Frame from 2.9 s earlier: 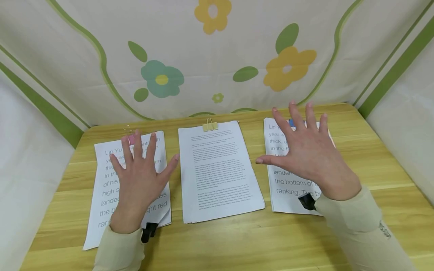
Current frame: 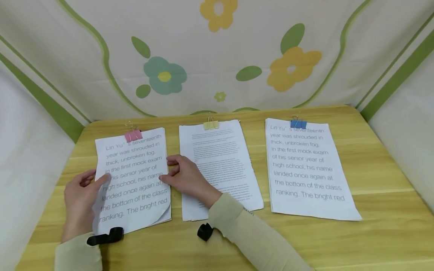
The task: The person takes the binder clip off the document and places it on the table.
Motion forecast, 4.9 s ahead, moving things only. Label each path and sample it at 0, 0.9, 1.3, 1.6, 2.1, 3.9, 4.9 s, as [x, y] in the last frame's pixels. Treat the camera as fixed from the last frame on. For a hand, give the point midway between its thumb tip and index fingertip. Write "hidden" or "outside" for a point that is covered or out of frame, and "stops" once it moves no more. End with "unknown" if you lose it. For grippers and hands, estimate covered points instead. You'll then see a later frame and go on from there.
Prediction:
large-print paper stack: [133, 181] [133, 183] [132, 183] [131, 186] [131, 186] [128, 180] [215, 175]
pink binder clip: [134, 135] [133, 136] [131, 138] [129, 140] [129, 140] [127, 127] [207, 122]
left hand: [96, 173] [97, 172] [96, 174] [96, 175] [88, 174] [85, 163] [175, 158]
right hand: [161, 169] [161, 169] [161, 169] [161, 169] [160, 170] [166, 161] [249, 160]

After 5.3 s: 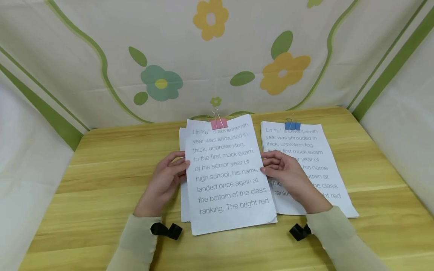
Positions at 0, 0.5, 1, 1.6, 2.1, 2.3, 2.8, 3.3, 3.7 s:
left hand: [188, 159] [189, 154] [190, 132] stops
right hand: [261, 163] [260, 165] [260, 166] [258, 169] [258, 169] [258, 170] [257, 170] [259, 167] [257, 133]

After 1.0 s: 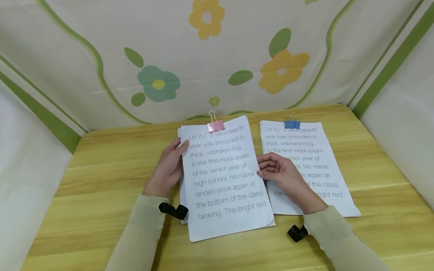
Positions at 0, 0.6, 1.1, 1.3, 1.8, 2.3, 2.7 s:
right hand: [258, 169] [256, 171] [256, 171] [256, 172] [256, 172] [257, 169] [252, 136]

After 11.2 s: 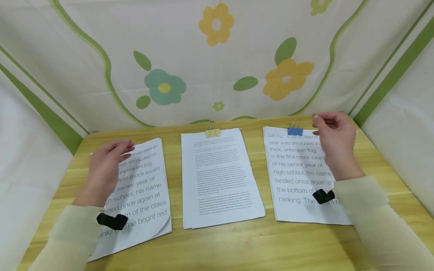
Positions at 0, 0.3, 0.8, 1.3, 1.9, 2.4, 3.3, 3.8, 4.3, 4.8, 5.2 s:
left hand: [128, 140] [162, 147] [182, 159] [182, 161] [185, 162] [185, 162] [184, 160] [179, 160] [186, 160] [188, 158] [185, 154]
right hand: [318, 115] [284, 128] [255, 149] [250, 155] stops

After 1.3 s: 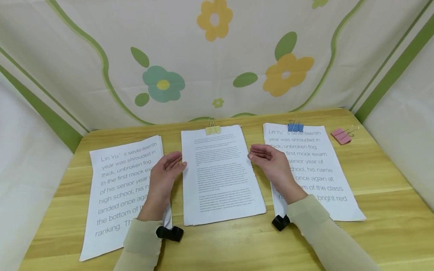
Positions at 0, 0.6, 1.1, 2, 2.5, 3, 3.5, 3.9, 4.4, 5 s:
left hand: [182, 159] [185, 160] [185, 159] [184, 158] [179, 158] [186, 158] [188, 155] [185, 152] [184, 141] [182, 139]

